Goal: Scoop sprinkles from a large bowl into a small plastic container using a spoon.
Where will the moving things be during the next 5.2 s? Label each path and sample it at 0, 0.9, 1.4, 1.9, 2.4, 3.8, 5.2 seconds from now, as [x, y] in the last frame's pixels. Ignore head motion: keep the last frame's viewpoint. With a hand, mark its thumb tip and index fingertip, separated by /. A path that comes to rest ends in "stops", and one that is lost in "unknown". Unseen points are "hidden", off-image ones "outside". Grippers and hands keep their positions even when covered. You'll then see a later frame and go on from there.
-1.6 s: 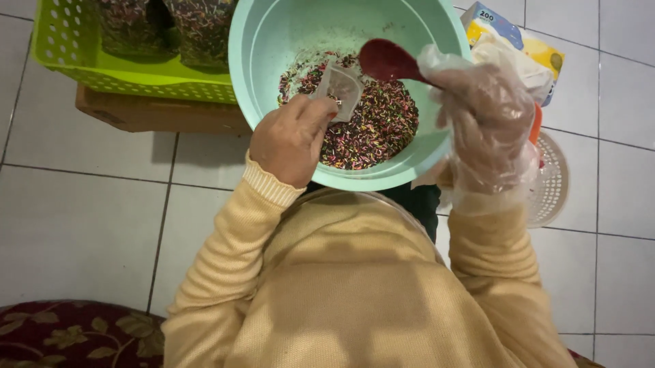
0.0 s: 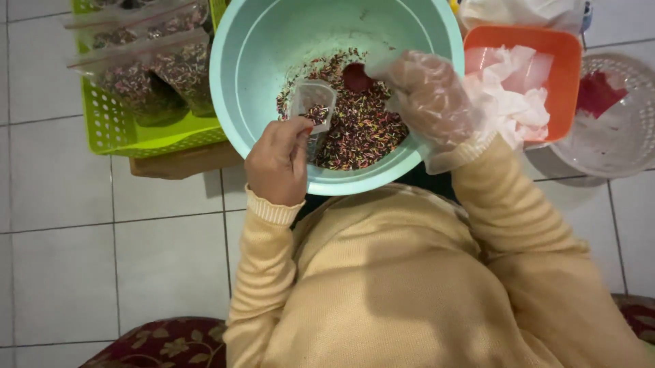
dark red plastic spoon: [359, 77] [370, 88] [361, 63] [369, 81] [373, 85] [372, 67] [362, 79]
right hand: [435, 105]/[388, 74] [406, 82]/[382, 74] [423, 73]/[399, 67] [421, 85]/[385, 83] [427, 72]/[390, 70] [417, 64]/[393, 62] [405, 71]/[391, 70]

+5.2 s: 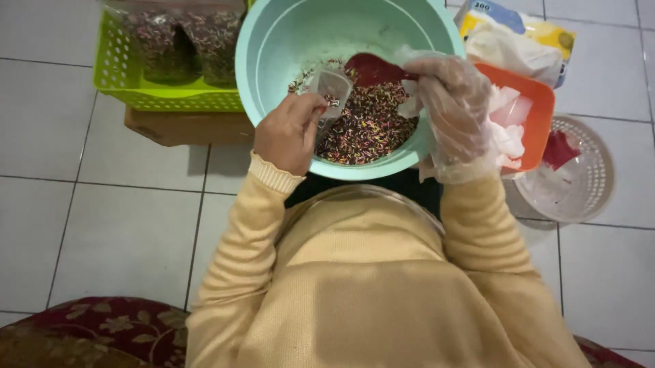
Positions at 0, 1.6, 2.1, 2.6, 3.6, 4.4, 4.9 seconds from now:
dark red plastic spoon: [381, 71] [379, 92] [379, 58] [387, 68] [393, 52] [389, 80] [377, 65]
right hand: [419, 71]/[408, 67] [410, 93]/[391, 85] [446, 77]/[414, 68] [433, 84]/[398, 67] [434, 88]/[429, 49] [440, 70]/[412, 66] [434, 72]/[413, 66]

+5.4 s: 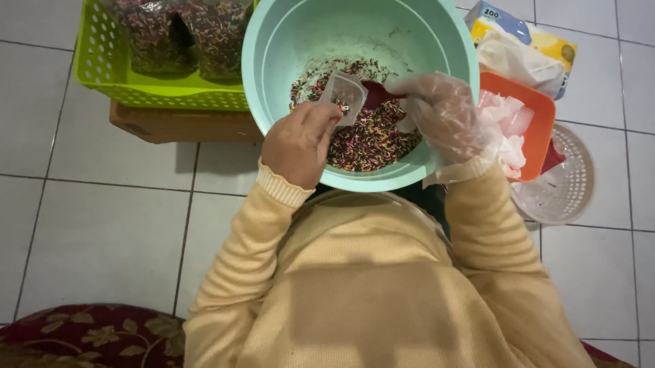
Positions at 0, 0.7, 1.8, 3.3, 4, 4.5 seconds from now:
dark red plastic spoon: [380, 94] [397, 69] [400, 79] [412, 60] [394, 81] [412, 69]
right hand: [410, 94]/[391, 90] [456, 77]/[439, 73] [452, 73]/[440, 75] [458, 74]/[449, 62] [437, 90]/[410, 85] [442, 69]/[432, 63]

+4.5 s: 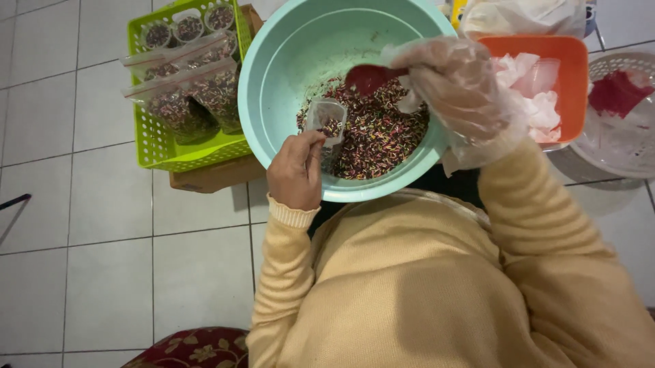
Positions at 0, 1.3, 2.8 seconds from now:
dark red plastic spoon: [375, 78] [378, 94] [366, 102]
right hand: [406, 66]/[390, 67] [409, 91]/[382, 89] [392, 86]/[380, 96]

